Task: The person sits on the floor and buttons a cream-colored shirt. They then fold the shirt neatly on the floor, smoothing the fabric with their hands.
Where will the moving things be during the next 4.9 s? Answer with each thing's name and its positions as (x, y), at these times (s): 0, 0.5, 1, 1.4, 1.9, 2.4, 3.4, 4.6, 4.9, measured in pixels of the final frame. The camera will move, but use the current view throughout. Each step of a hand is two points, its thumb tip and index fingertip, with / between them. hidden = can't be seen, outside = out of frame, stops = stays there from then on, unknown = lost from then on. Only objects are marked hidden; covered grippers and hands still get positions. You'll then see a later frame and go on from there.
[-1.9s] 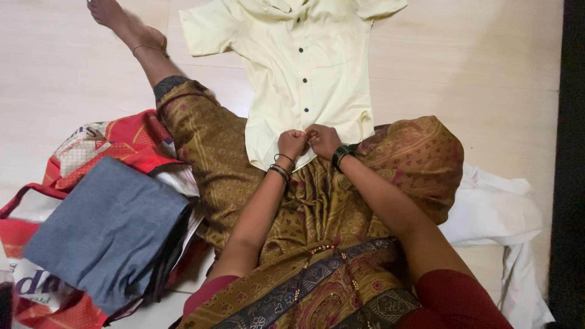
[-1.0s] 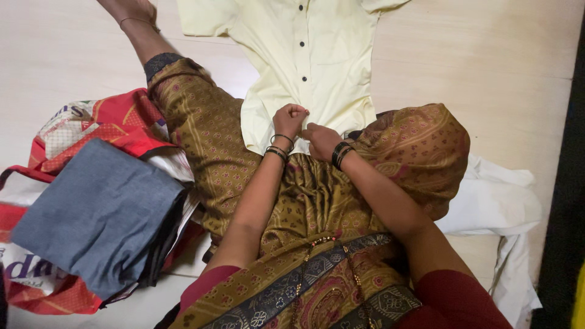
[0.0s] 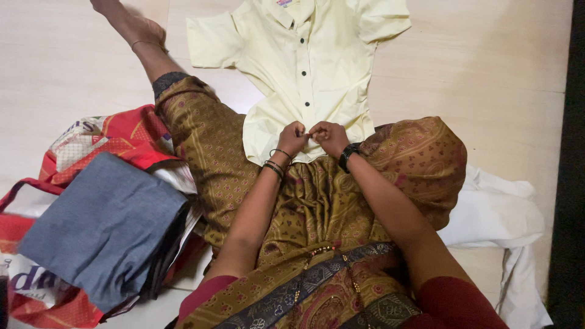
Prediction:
cream short-sleeved shirt: (306, 78) (307, 77) (306, 82) (307, 81) (302, 86) (305, 89) stops
left hand: (307, 135)/(300, 135) (307, 134)/(303, 133) (310, 135)/(302, 138) (308, 125)/(302, 119) (303, 121)/(292, 125) (307, 128)/(300, 133) (312, 130)/(308, 133) (313, 134)/(309, 133) (315, 136)/(313, 127)
right hand: (314, 136)/(312, 134) (313, 137)/(313, 133) (313, 137)/(315, 128) (315, 142)/(320, 133) (313, 156)/(313, 149) (307, 146)/(316, 146) (317, 131)/(316, 127) (316, 133)/(317, 130) (319, 123)/(320, 126)

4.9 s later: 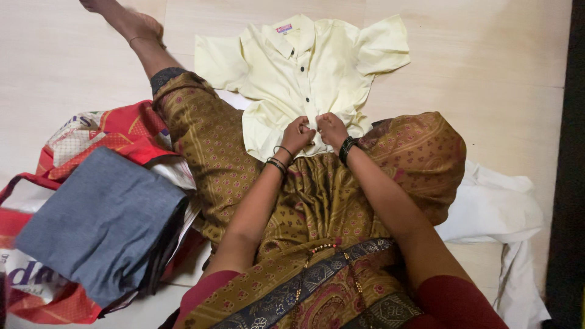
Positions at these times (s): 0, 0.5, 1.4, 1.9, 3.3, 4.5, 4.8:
cream short-sleeved shirt: (306, 87) (303, 93) (301, 98) (305, 102) (302, 100) (303, 110) (303, 109)
left hand: (313, 131)/(312, 122) (308, 120)/(302, 119) (300, 118)/(299, 121) (310, 125)/(309, 124) (306, 126)/(299, 121) (303, 122)/(297, 125) (309, 126)/(306, 128)
right hand: (317, 119)/(318, 122) (309, 139)/(313, 135) (302, 140)/(307, 141) (314, 122)/(315, 122) (309, 129)/(312, 131) (320, 115)/(319, 123) (311, 122)/(313, 123)

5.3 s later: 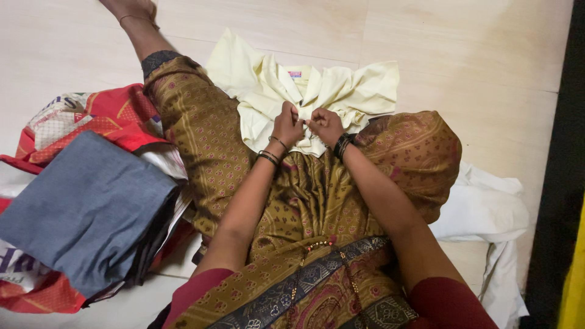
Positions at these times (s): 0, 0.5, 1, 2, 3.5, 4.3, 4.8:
cream short-sleeved shirt: (302, 102) (302, 102) (303, 107) (302, 105) (345, 98) (532, 206) (325, 78)
left hand: (302, 120)/(293, 112) (307, 119)/(301, 115) (289, 103)/(282, 90) (288, 89)/(271, 68) (325, 112)/(322, 114) (486, 265)/(494, 231) outside
right hand: (307, 122)/(311, 122) (309, 121)/(313, 118) (330, 113)/(326, 112) (314, 88)/(317, 67) (391, 86)/(401, 65) (414, 106)/(418, 85) outside

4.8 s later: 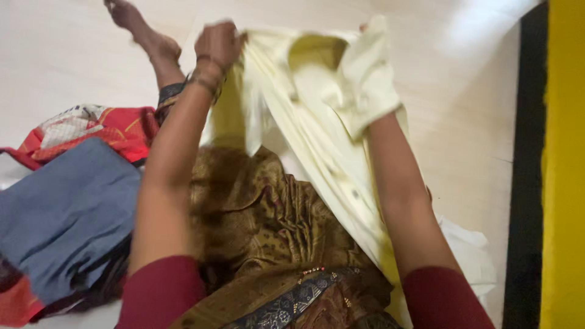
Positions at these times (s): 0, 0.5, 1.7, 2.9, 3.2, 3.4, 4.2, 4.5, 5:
cream short-sleeved shirt: (315, 123) (281, 90) (274, 88) (285, 110) (284, 106) (279, 108) (281, 99) stops
left hand: (244, 33)/(235, 34) (243, 93)/(224, 70) (273, 140)/(274, 138) (270, 183)/(264, 149) (277, 177)/(278, 169) (269, 164)/(267, 161) (277, 158)/(277, 161) (279, 163)/(280, 164) (263, 141)/(260, 144)
right hand: (350, 63)/(349, 56) (346, 89)/(343, 89) (327, 138)/(327, 136) (333, 152)/(336, 135) (334, 148)/(338, 138) (336, 141)/(337, 138) (332, 140)/(334, 140) (333, 137)/(335, 135) (339, 125)/(340, 124)

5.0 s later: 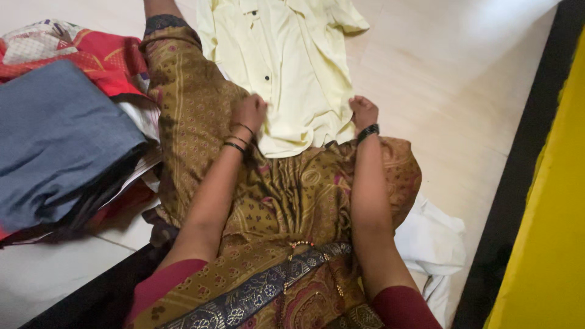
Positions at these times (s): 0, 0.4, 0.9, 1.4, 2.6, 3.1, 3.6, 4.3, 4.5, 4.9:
cream short-sleeved shirt: (291, 59) (287, 62) (284, 68) (286, 66) (280, 55) (278, 54) (281, 56) (285, 43) stops
left hand: (266, 101)/(261, 105) (284, 96)/(285, 98) (256, 123)/(256, 127) (243, 93)/(251, 88) (301, 119)/(302, 119) (299, 117)/(301, 118) (293, 123)/(294, 123) (294, 118)/(294, 123) (295, 119)/(294, 123) (299, 121)/(295, 114)
right hand: (349, 98)/(350, 97) (346, 95)/(343, 95) (348, 97)/(354, 93) (345, 97)/(353, 89) (306, 119)/(308, 112) (303, 120)/(306, 112) (297, 124)/(299, 110) (296, 120)/(294, 107) (298, 118)/(296, 109) (301, 113)/(303, 113)

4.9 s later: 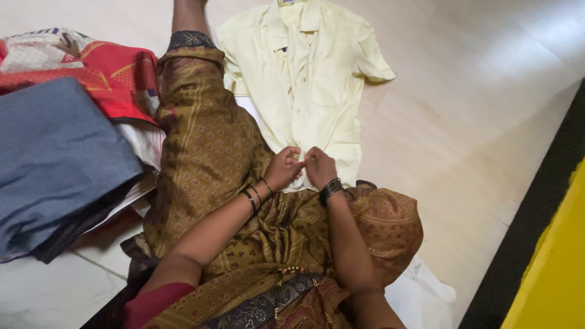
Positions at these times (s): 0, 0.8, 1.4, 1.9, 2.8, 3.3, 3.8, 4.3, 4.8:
left hand: (305, 164)/(301, 156) (308, 190)/(314, 182) (297, 161)/(294, 159) (296, 154)/(294, 155) (297, 152)/(295, 150) (297, 151)/(297, 150) (295, 149)/(296, 149) (297, 148)/(295, 155) (295, 147)/(295, 150)
right hand: (308, 156)/(309, 157) (315, 149)/(322, 146) (319, 145)/(318, 149) (310, 148)/(315, 147) (301, 149)/(304, 148) (300, 151)/(302, 151) stops

